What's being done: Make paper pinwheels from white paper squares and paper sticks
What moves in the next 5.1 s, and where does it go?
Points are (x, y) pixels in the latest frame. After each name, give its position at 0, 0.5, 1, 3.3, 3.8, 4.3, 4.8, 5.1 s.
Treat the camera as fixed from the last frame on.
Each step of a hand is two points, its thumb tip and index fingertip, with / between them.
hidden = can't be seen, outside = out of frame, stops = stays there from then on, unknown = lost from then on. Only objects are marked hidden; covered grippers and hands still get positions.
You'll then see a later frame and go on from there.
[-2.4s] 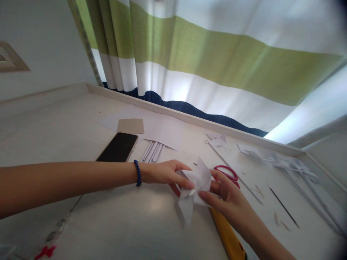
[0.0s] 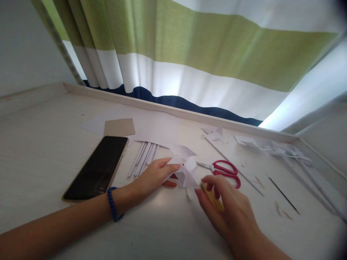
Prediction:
white paper pinwheel: (183, 165) (190, 175) (192, 177) (238, 146) (237, 133) (239, 135) stops
white paper pinwheel: (214, 134) (214, 134) (214, 134) (214, 134) (214, 134) (216, 135) (182, 168) (185, 179)
left hand: (183, 165)/(187, 168) (188, 176)/(194, 173) (188, 178)/(196, 173) unknown
right hand: (201, 192)/(203, 183) (206, 187)/(202, 190) (207, 188)/(204, 193) (246, 149)/(247, 143) (233, 131)/(234, 124) (228, 130)/(228, 124) (212, 179)/(202, 174) (205, 194)/(205, 189)

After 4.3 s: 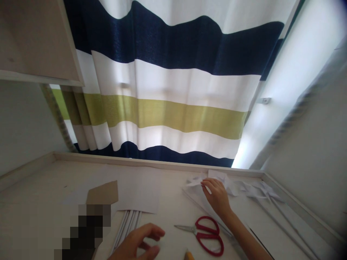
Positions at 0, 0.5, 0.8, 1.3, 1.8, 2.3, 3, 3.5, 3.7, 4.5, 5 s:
white paper pinwheel: (196, 188) (163, 245) (168, 259) outside outside (174, 259) outside outside outside outside outside
left hand: (161, 243)/(165, 234) (163, 238)/(166, 239) (169, 255)/(171, 257) outside outside outside outside/(175, 254) outside/(176, 254) outside/(178, 258) outside/(176, 254) outside
right hand: (201, 186)/(201, 180) outside/(174, 259) outside outside outside outside outside outside/(186, 253) outside/(181, 254) outside outside

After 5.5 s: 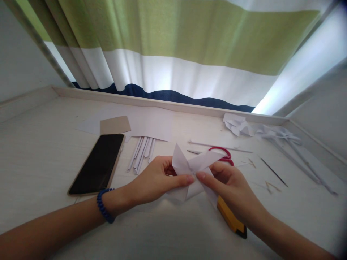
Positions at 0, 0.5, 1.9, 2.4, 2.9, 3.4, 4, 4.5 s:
left hand: (195, 181)/(199, 171) (195, 184)/(198, 174) (194, 178)/(198, 173) (194, 172)/(196, 174) (194, 170)/(194, 177) (195, 172)/(197, 176) (195, 176)/(199, 173) (193, 179)/(198, 177)
right hand: (196, 174)/(200, 180) (197, 175)/(197, 181) (196, 175)/(201, 184) (197, 176)/(196, 178) (194, 179)/(195, 181) (195, 177)/(195, 183) (195, 178)/(196, 183) (205, 173)/(205, 154)

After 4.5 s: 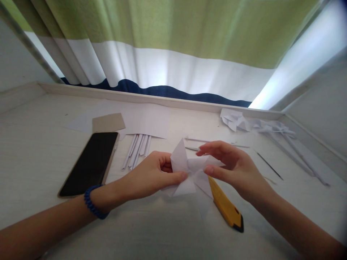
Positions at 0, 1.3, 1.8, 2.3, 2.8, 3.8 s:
white paper pinwheel: (191, 175) (191, 177) (191, 174) (192, 171) (189, 165) (184, 155)
left hand: (189, 176)/(194, 174) (189, 182)/(195, 176) (192, 173)/(194, 167) (180, 178)/(194, 167) (185, 170)/(189, 159) (177, 157)/(187, 153)
right hand: (201, 170)/(202, 151) (197, 182)/(192, 170) (197, 171)/(190, 165) (201, 152)/(198, 168) (206, 161)/(209, 162) (213, 142)/(211, 145)

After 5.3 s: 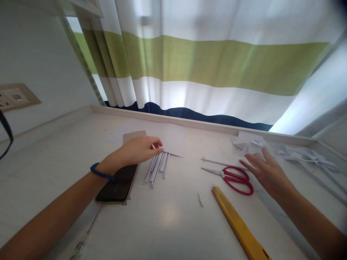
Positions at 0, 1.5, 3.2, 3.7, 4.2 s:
rolled white paper stick: (228, 165) (222, 156) (230, 160) stops
white paper sheet: (167, 138) (167, 138) (167, 138) (167, 138) (170, 122)
left hand: (164, 149)/(162, 148) (187, 162)/(186, 162) (282, 209)/(270, 202) (193, 156)/(190, 141) (170, 125)/(168, 123)

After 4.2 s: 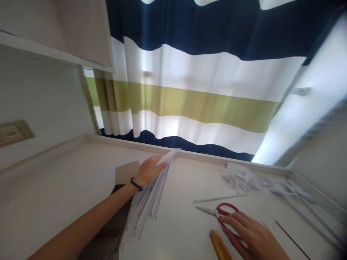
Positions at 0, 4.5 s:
white paper pinwheel: (239, 172) outside
white paper pinwheel: (234, 178) outside
white paper pinwheel: (250, 181) outside
right hand: (227, 232)/(220, 224) outside

